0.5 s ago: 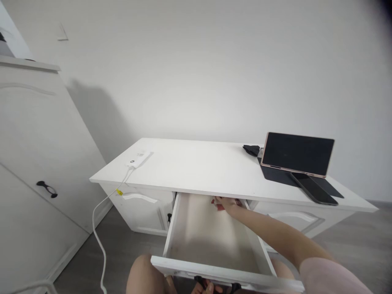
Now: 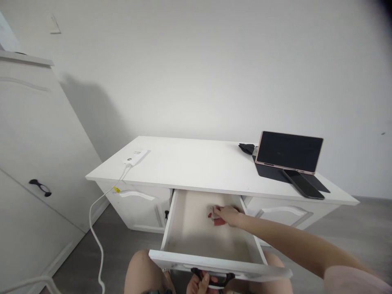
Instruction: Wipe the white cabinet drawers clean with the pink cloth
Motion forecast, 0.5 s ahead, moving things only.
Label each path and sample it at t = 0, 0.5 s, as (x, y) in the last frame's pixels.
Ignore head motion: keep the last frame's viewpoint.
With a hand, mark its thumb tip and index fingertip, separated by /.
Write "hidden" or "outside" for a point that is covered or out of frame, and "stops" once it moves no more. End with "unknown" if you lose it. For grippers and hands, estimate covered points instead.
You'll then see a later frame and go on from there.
pink patterned cloth: (218, 216) (228, 245)
right hand: (219, 219)/(216, 210) (239, 259)/(227, 249)

